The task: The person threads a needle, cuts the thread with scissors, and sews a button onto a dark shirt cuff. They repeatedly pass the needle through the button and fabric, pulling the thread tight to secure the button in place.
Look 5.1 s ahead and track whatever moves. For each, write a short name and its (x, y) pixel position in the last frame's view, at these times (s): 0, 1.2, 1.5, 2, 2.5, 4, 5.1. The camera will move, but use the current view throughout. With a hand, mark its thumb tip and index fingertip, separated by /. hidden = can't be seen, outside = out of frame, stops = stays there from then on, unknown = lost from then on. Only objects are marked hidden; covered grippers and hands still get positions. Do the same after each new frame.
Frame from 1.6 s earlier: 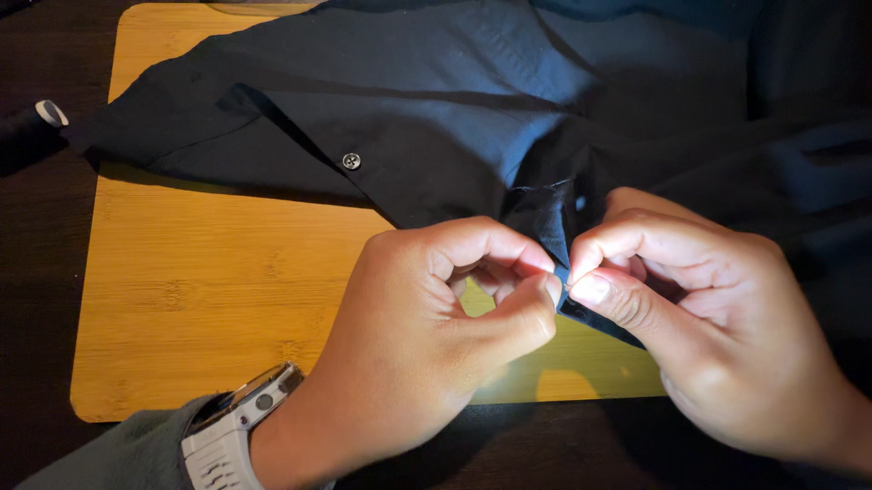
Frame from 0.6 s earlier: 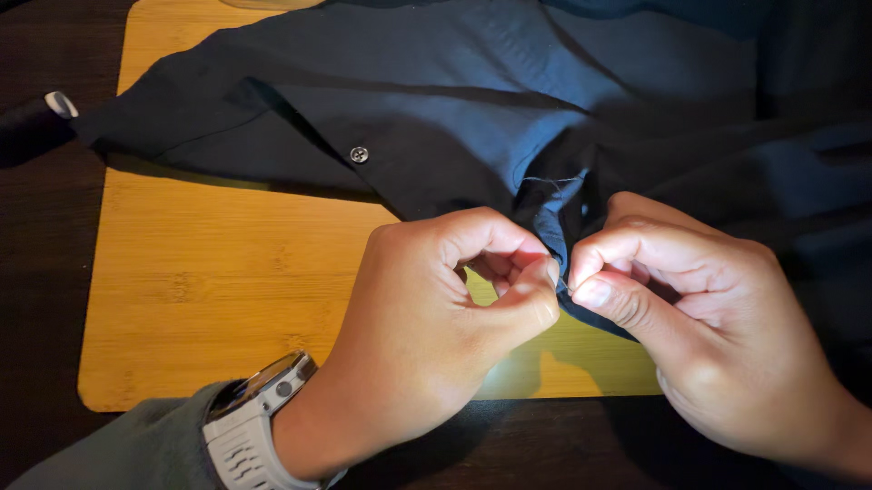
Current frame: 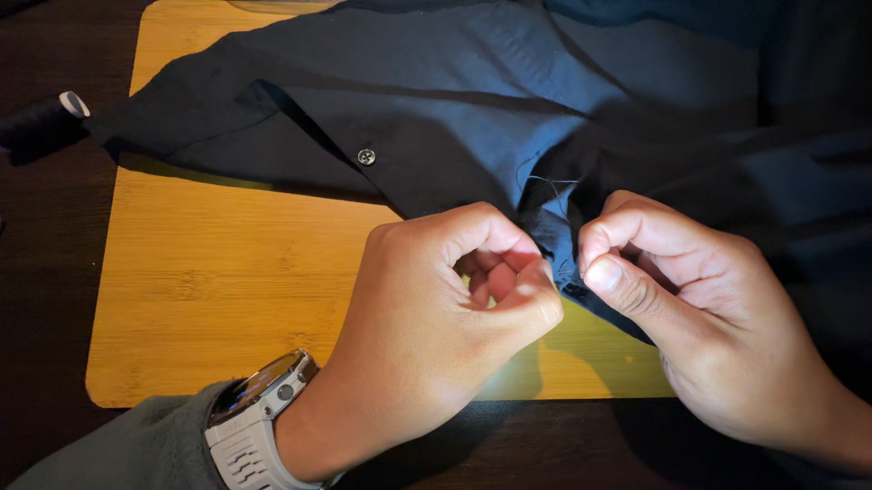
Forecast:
sewing needle: hidden (545, 291) (551, 295) (544, 298) (547, 296) (556, 304) (572, 279)
strand of dark thread: (555, 185) (546, 189) (548, 191) (543, 205) (538, 205) (534, 206) (540, 222)
left hand: (545, 289)/(534, 278) (555, 279)/(561, 261) (540, 284)/(557, 278) (534, 278)/(534, 277) (537, 274)/(534, 278) (545, 278)/(545, 268) (544, 298)/(549, 280)
right hand: (587, 272)/(584, 286) (586, 266)/(576, 271) (589, 269)/(572, 278) (572, 262)/(569, 251) (579, 250)/(582, 242) (585, 258)/(581, 254) (583, 261)/(583, 258)

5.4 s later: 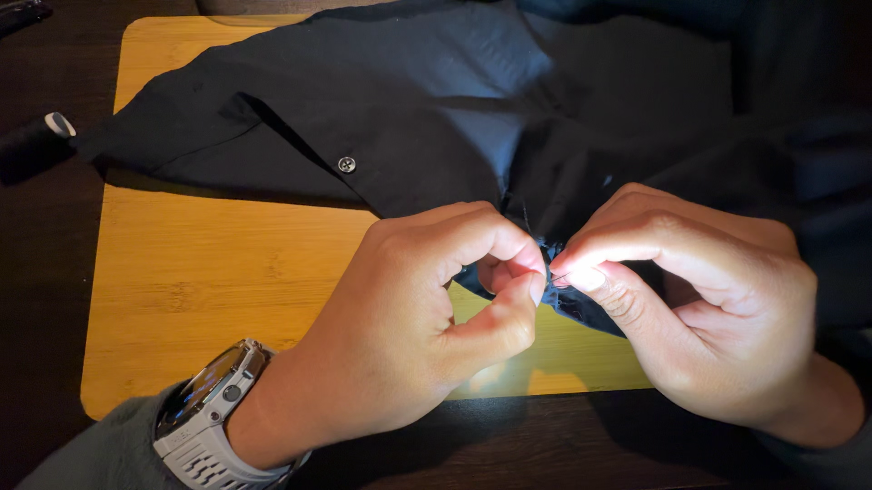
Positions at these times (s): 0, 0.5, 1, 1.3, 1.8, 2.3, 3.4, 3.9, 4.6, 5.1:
sewing needle: (557, 279) (542, 279) (566, 276) (563, 278) (564, 281) (556, 283) (556, 266) (604, 229) (653, 210) (730, 161)
strand of dark thread: (526, 220) (522, 214) (537, 204) (537, 209) (528, 217) (524, 220) (522, 205) (571, 253) (596, 253) (610, 222)
left hand: (536, 300)/(531, 278) (527, 292)/(526, 281) (518, 278)/(514, 271) (546, 283)/(549, 264) (536, 298)/(542, 279) (537, 300)/(537, 282) (507, 292)/(508, 269) (531, 302)/(524, 298) (533, 291)/(539, 270) (488, 273)/(502, 259)
right hand: (569, 261)/(572, 262) (571, 268)/(563, 265) (593, 251)/(583, 258) (587, 255)/(577, 258) (579, 261)/(573, 263) (570, 264)/(567, 265) (586, 250)/(580, 247) (634, 216)/(628, 207) (706, 174)/(674, 178) (810, 126)/(762, 153)

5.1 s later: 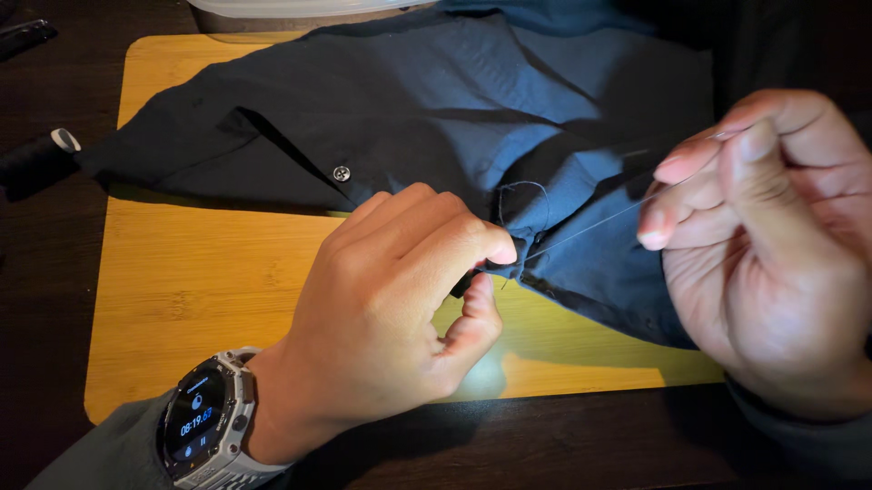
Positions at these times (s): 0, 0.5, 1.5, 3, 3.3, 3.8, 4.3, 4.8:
dark shirt: (530, 140) (534, 151) (532, 144) (554, 143) (562, 147) (561, 150) (559, 141) (547, 131)
sewing needle: (702, 167) (755, 146) (641, 168) (446, 148) (420, 125) hidden hidden hidden
strand of dark thread: (593, 227) (605, 220) (574, 204) (526, 193) (502, 230) (489, 236) (532, 188) (518, 193)
left hand: (478, 278)/(491, 264) (478, 289)/(491, 268) (468, 300)/(485, 283) (468, 179)/(514, 189) (427, 149)/(479, 170) (381, 114)/(419, 118) (530, 321)/(540, 257) (484, 283)/(479, 290)
right hand: (771, 135)/(730, 160) (817, 123)/(780, 156) (721, 167)/(708, 161) (570, 268)/(580, 218) (533, 282)/(552, 258) (557, 274)/(571, 267) (560, 261)/(570, 254) (572, 260)/(580, 262)

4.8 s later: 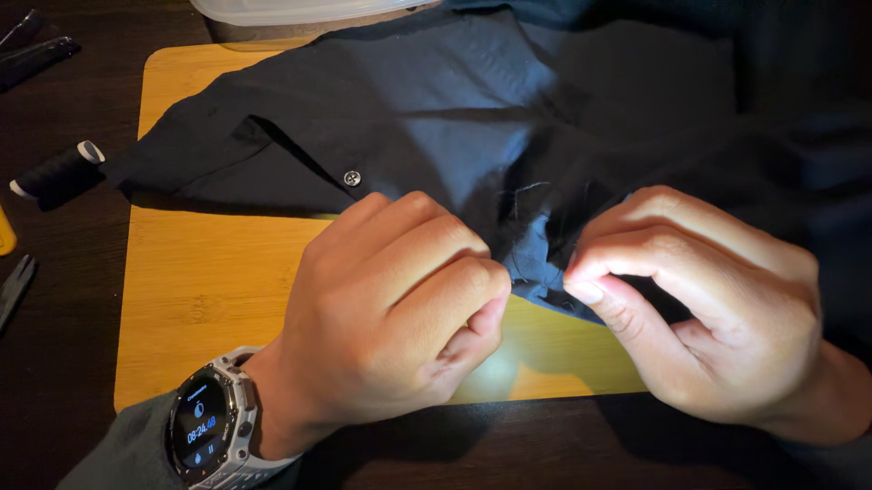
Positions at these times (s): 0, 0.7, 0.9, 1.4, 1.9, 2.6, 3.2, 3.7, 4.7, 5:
dark shirt: (542, 143) (526, 123) (520, 121) (506, 120) (511, 117) (521, 117) (531, 122) (533, 127) (525, 125) (524, 126)
sewing needle: hidden (461, 204) (454, 201) (445, 201) (442, 209) stops
strand of dark thread: (519, 201) (552, 285) (554, 292) (568, 287) (571, 290) (584, 259) (576, 247) (571, 268) (592, 249) (578, 252)
small dark button: (544, 255) (544, 255) (544, 255) (544, 255) (544, 255) (544, 255) (544, 255) (544, 255) (598, 263) (614, 265)
left hand: (485, 291)/(479, 299) (484, 295)/(465, 299) (489, 299)/(471, 309) (506, 285)/(506, 294) (495, 291)/(501, 295) (513, 285)/(501, 268) (505, 263)/(495, 263) (496, 263)/(486, 262) (496, 282)/(491, 275) (493, 280)/(488, 274)
right hand: (576, 266)/(584, 269) (592, 288)/(591, 284) (591, 304)/(591, 292) (598, 299)/(597, 287) (611, 294)/(601, 295) (635, 254)/(617, 244) (651, 236)/(632, 230) (639, 286)/(656, 266) (652, 245)/(638, 253) (650, 231)/(634, 243)

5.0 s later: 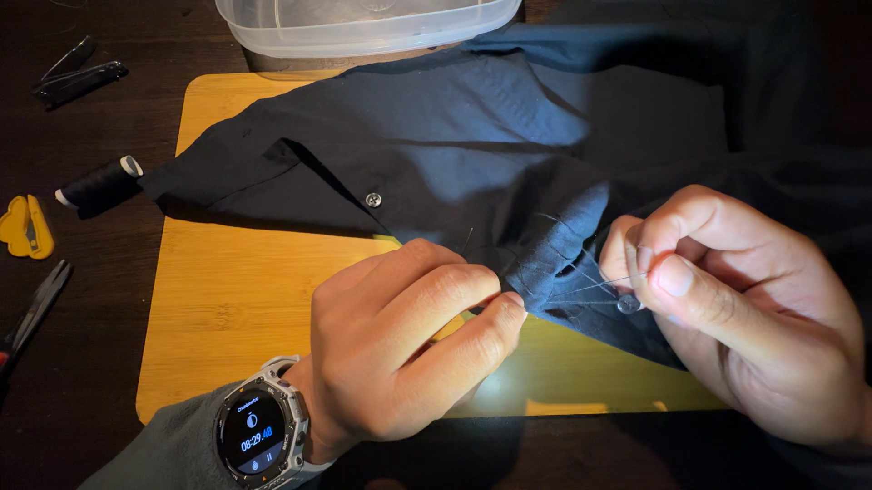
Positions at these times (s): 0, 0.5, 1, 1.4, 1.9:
strand of dark thread: (593, 289) (566, 309) (582, 323) (613, 296) (637, 324)
small dark button: (628, 304) (608, 285) (590, 269) (576, 256) (593, 297)
left hand: (509, 313)/(505, 307) (508, 313)/(504, 307) (525, 322)/(508, 347) (490, 267)/(471, 282) (513, 291)/(490, 319)
right hand: (663, 270)/(646, 280) (602, 317)/(603, 313) (609, 317)/(713, 374) (666, 311)/(762, 372) (729, 286)/(739, 351)

